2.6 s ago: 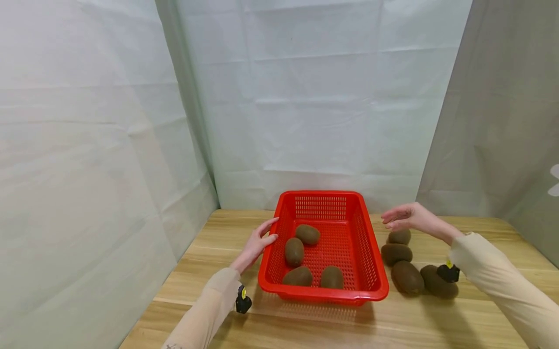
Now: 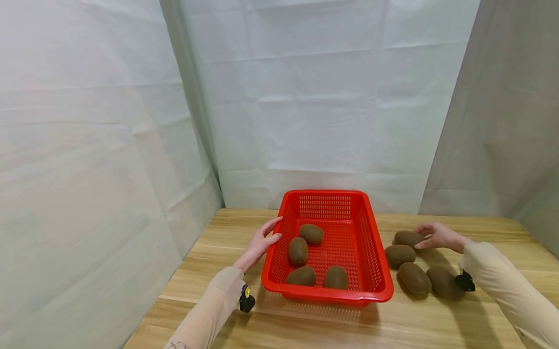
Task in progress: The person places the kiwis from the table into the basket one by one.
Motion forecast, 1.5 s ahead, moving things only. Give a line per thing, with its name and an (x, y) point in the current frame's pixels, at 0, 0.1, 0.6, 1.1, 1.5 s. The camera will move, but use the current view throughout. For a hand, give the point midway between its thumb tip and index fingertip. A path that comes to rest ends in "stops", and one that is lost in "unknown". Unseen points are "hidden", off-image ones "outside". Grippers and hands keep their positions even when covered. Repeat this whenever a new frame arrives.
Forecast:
brown kiwi: (409, 239) (410, 239) (411, 226) (397, 213) (373, 213)
right hand: (408, 241) (408, 240) (410, 224) (395, 211) (370, 211)

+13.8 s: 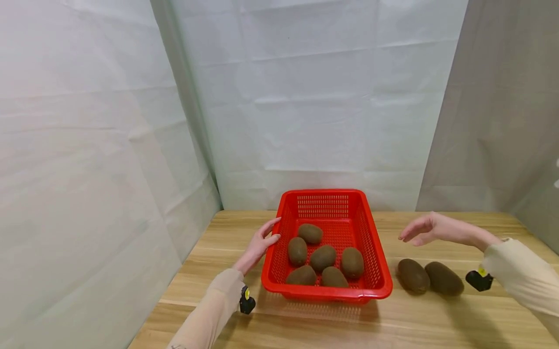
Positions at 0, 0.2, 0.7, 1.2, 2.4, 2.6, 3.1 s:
brown kiwi: (444, 278) (444, 278) (444, 278) (444, 279) (415, 230) (410, 224) (382, 206)
right hand: (400, 241) (413, 247) (434, 263) (433, 271) (411, 226) (405, 219) (377, 201)

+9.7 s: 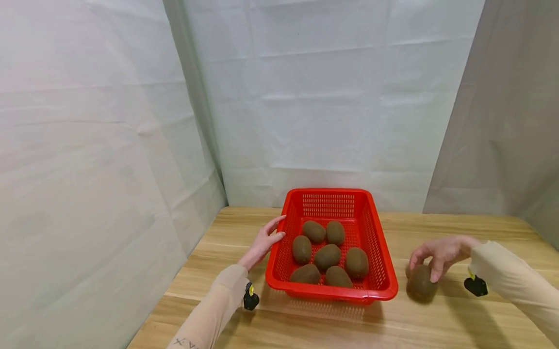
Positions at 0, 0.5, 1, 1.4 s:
brown kiwi: (422, 282) (423, 270) (423, 247) hidden
right hand: (415, 277) (416, 264) (411, 240) unknown

